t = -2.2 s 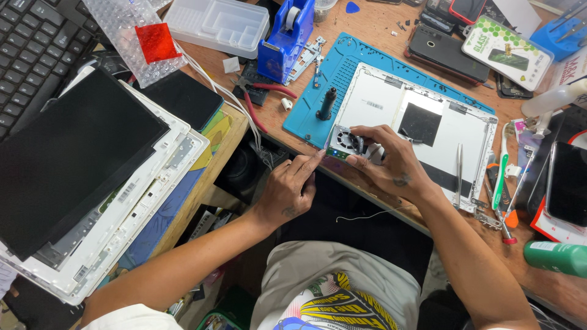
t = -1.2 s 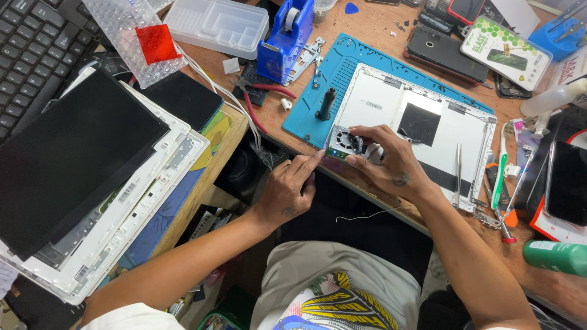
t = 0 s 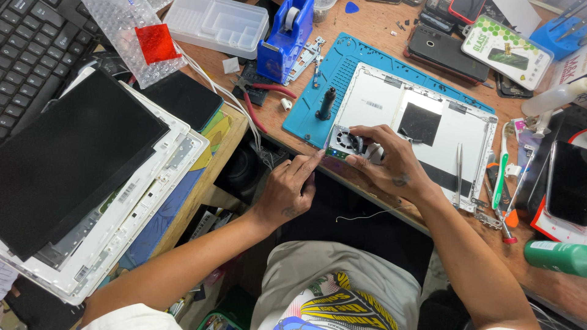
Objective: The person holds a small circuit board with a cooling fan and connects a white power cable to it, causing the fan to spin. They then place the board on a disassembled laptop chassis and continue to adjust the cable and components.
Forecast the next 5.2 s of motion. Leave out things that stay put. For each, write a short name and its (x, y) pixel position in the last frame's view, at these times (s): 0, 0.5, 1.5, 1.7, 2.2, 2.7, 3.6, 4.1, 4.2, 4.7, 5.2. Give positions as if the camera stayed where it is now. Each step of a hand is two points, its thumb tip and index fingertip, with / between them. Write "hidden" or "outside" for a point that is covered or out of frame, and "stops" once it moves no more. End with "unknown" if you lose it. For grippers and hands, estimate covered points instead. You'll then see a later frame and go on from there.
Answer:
left hand: (309, 178)/(322, 148) (309, 179)/(322, 150) (309, 179)/(321, 151) (310, 179)/(323, 153) (309, 180)/(323, 152) (308, 180)/(321, 153) (308, 181)/(319, 154) (308, 180)/(319, 156) (308, 180)/(319, 156) (307, 181)/(318, 162) (308, 181)/(319, 157)
right hand: (347, 163)/(351, 133) (350, 161)/(352, 135) (357, 149)/(355, 134) (357, 151)/(356, 134) (347, 166)/(354, 137) (344, 169)/(353, 136) stops

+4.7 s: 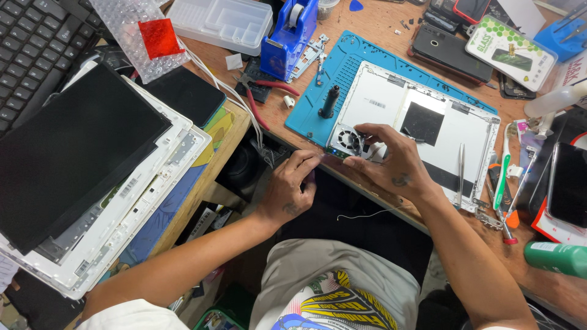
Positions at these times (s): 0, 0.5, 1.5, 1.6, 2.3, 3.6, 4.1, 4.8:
right hand: (346, 165)/(358, 129) (344, 167)/(356, 130) (368, 144)/(367, 125) (370, 142)/(367, 125) outside outside (415, 28)/(430, 9) (385, 129)/(375, 120)

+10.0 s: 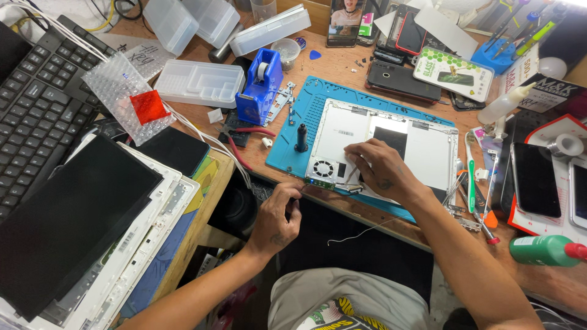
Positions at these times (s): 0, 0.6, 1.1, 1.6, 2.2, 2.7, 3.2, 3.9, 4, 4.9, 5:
left hand: (296, 204)/(297, 194) (295, 202)/(297, 190) (291, 200)/(289, 185) (328, 216)/(332, 207) (432, 173)/(430, 163) (439, 182)/(441, 171) (442, 200)/(448, 184) (459, 216)/(449, 207) (444, 236)/(434, 226) (340, 287)/(339, 281) (338, 281)/(335, 274)
right hand: (351, 158)/(347, 152) (352, 159)/(347, 153) (351, 159)/(347, 153) (356, 158)/(350, 150) (369, 149)/(372, 138) (370, 146)/(373, 137) (369, 144)/(372, 136) (369, 145)/(372, 138) (371, 143)/(374, 137) (367, 144)/(367, 142) (367, 145)/(367, 142)

